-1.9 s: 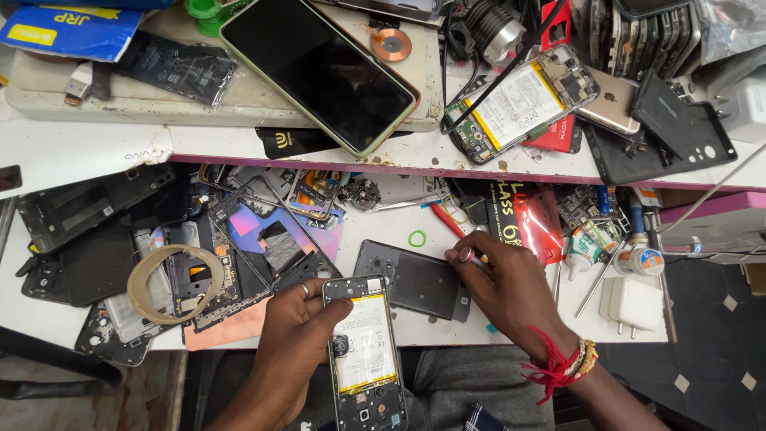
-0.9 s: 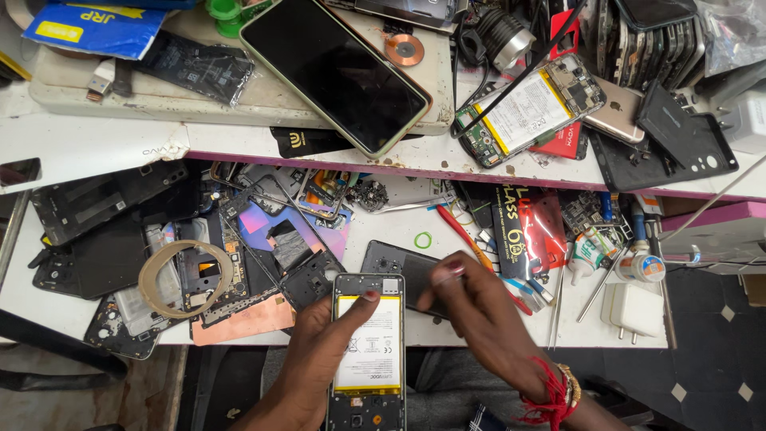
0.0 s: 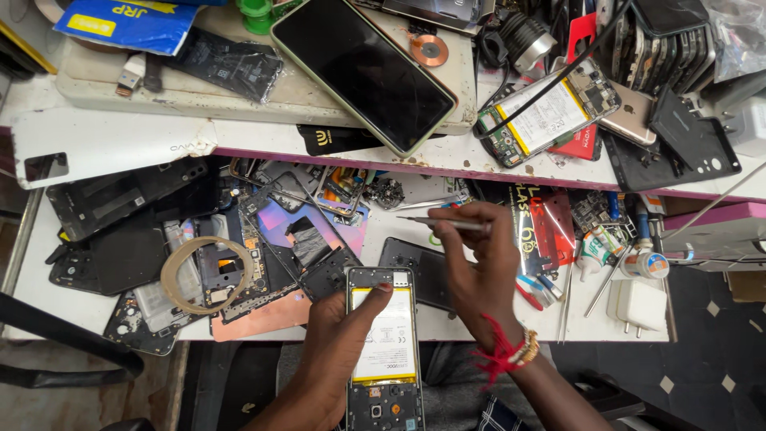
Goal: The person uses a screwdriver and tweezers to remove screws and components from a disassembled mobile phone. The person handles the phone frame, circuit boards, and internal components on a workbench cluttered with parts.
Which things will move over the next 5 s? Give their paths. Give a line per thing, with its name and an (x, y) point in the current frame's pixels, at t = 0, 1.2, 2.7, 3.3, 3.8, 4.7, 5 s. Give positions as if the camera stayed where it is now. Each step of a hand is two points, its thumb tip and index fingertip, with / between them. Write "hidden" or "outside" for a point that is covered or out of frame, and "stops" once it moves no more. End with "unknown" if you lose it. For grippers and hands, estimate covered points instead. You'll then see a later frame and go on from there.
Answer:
silver precision screwdriver with red cap: (445, 223) (423, 221) (400, 212) (400, 214) (401, 219) (393, 217) (395, 216)
right hand: (443, 225)/(461, 212) (413, 223)/(426, 213) (382, 220)/(395, 201) (387, 222)/(396, 205) (386, 217)/(395, 206) stops

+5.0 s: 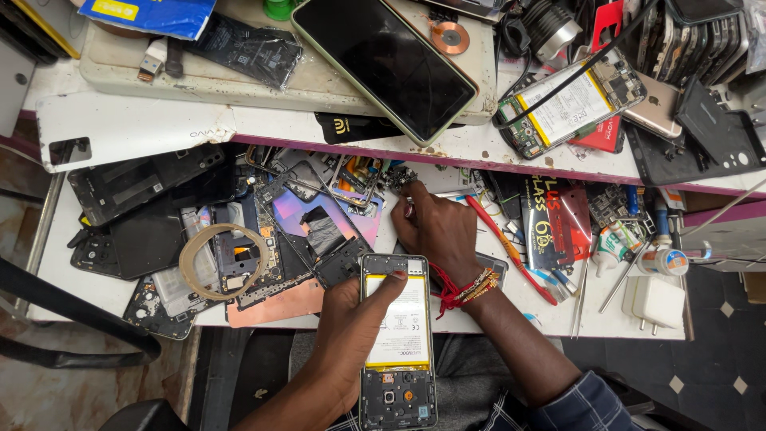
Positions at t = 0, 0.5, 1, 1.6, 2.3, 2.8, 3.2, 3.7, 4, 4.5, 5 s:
opened phone with exposed yellow-edged battery: (397, 339) (397, 338) (397, 339) (419, 368) (412, 358) (414, 355) (413, 355) (413, 355) (419, 365) stops
silver precision screwdriver with red cap: (409, 205) (423, 207) (438, 209) (478, 308) (535, 255) (518, 258) (512, 259) (515, 259) (493, 267) (487, 270) (496, 272)
left hand: (402, 275)/(412, 295) (401, 276)/(409, 292) (402, 275)/(406, 300) (438, 308)/(442, 304) (430, 299)/(435, 299) (432, 298)/(435, 301) (432, 297)/(434, 302) (431, 299)/(432, 305) (444, 317)/(444, 306) (440, 315)/(445, 305) (432, 303)/(441, 308)
right hand: (399, 203)/(405, 195) (399, 206)/(404, 198) (422, 197)/(427, 197) (451, 300)/(453, 284) (555, 230)/(546, 219) (530, 248)/(538, 220) (527, 246)/(532, 220) (534, 244)/(534, 220) (508, 258)/(506, 231) stops

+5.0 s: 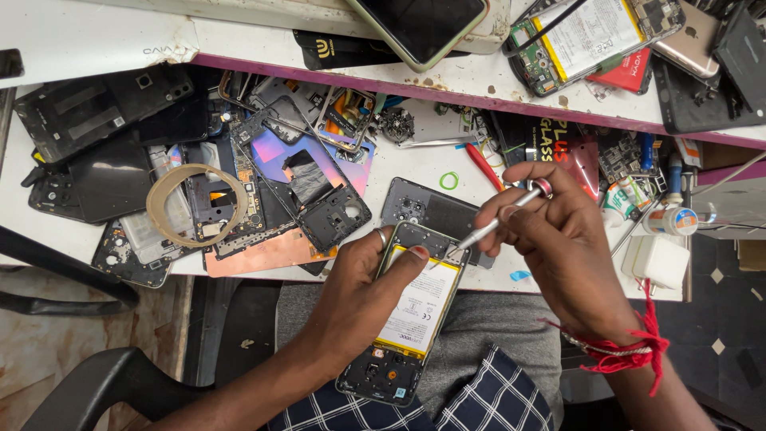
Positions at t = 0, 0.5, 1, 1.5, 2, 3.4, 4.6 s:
opened phone with exposed yellow-edged battery: (403, 312) (407, 313) (407, 311) (408, 312) (405, 318) (401, 328) (394, 313)
silver precision screwdriver with red cap: (496, 221) (509, 215) (504, 217) (506, 217) (511, 219) (494, 259) (519, 223)
left hand: (422, 252)/(433, 259) (430, 258)/(429, 254) (431, 258)/(421, 260) (430, 259)/(421, 255) (428, 274)/(424, 271) (419, 276)/(414, 278) (414, 261)/(414, 263)
right hand: (513, 209)/(508, 175) (527, 207)/(531, 170) (523, 211)/(527, 173) (507, 214)/(522, 179) (509, 221)/(530, 185) (468, 265)/(481, 240) (500, 225)/(528, 209)

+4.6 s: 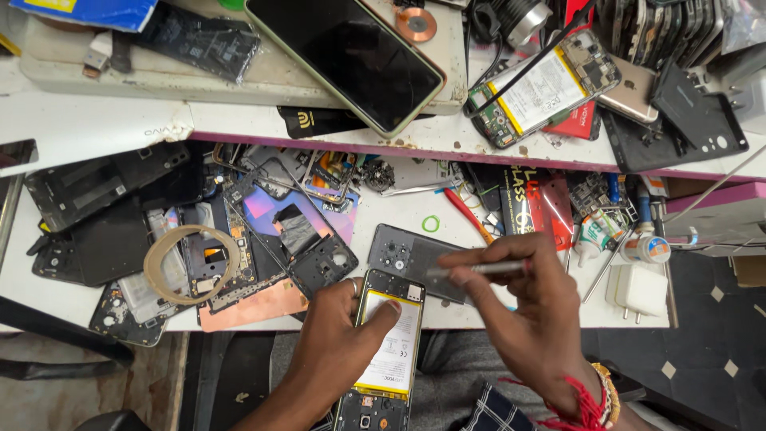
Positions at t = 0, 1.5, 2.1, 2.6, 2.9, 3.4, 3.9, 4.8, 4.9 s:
silver precision screwdriver with red cap: (482, 268) (436, 177) (437, 178) (438, 179) (447, 177) (481, 178) (431, 186) (422, 190) (431, 192)
right hand: (466, 271)/(489, 256) (436, 180)/(437, 176) (437, 180)/(437, 176) (442, 180)/(441, 177) (457, 178)/(457, 173) (493, 174)/(494, 171) (441, 190)/(437, 183) (436, 191)/(431, 183) (445, 189)/(440, 182)

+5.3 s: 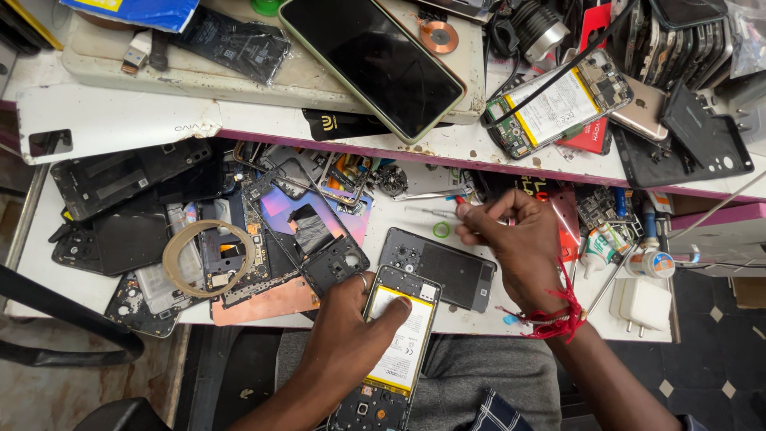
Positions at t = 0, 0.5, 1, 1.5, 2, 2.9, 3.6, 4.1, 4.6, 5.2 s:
opened phone with exposed yellow-edged battery: (384, 352) (387, 354) (387, 353) (386, 349) (388, 349) (388, 351) (389, 351) (399, 360) stops
silver precision screwdriver with red cap: (458, 215) (436, 217) (417, 207) (427, 189) (416, 175) (424, 175) (456, 202) (477, 306) (513, 263) (522, 259)
left hand: (405, 303)/(404, 296) (406, 306)/(403, 305) (409, 305)/(405, 302) (408, 302)/(404, 300) (408, 303)/(403, 303) (409, 303)/(405, 300) (407, 302)/(403, 300) (422, 309)/(423, 297) (420, 305)/(424, 296) (434, 297)/(432, 296)
right hand: (466, 208)/(486, 217) (447, 229)/(442, 203) (425, 216)/(415, 199) (432, 200)/(430, 191) (411, 184)/(408, 174) (418, 186)/(412, 172) (431, 200)/(430, 205) (467, 304)/(453, 285) (488, 278)/(489, 242) (512, 265)/(512, 250)

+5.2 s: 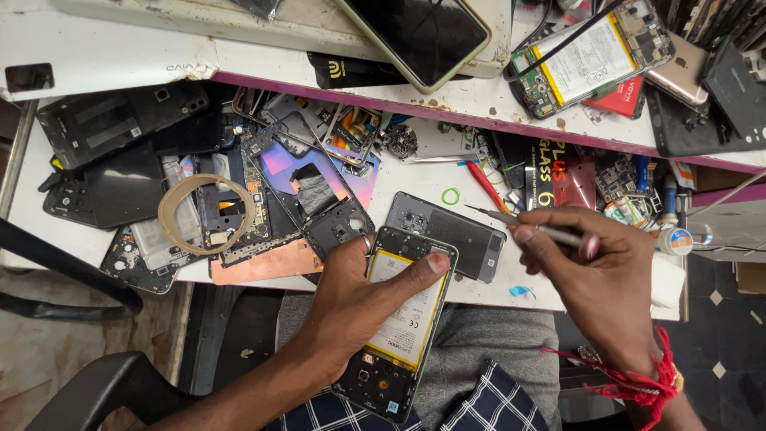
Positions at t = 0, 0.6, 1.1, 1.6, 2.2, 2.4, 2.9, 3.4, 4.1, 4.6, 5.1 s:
silver precision screwdriver with red cap: (535, 227) (568, 226) (532, 239) (531, 241) (529, 242) (529, 242) (519, 247) (521, 240) (521, 240) (509, 240) (503, 239)
left hand: (437, 262)/(435, 263) (429, 257)/(430, 270) (433, 259)/(430, 269) (433, 258)/(433, 269) (430, 254)/(429, 271) (430, 253)/(427, 271) (426, 252)/(426, 265) (423, 252)/(426, 263) (425, 251)/(428, 264) (425, 253)/(425, 260) (430, 267)/(422, 270)
right hand: (524, 233)/(524, 218) (578, 223)/(605, 195) (544, 237)/(566, 208) (539, 244)/(560, 212) (540, 244)/(565, 215) (540, 243)/(564, 216) (525, 251)/(548, 230) (533, 244)/(558, 220) (531, 241)/(555, 219) (520, 232)/(529, 219) (520, 229)/(526, 218)

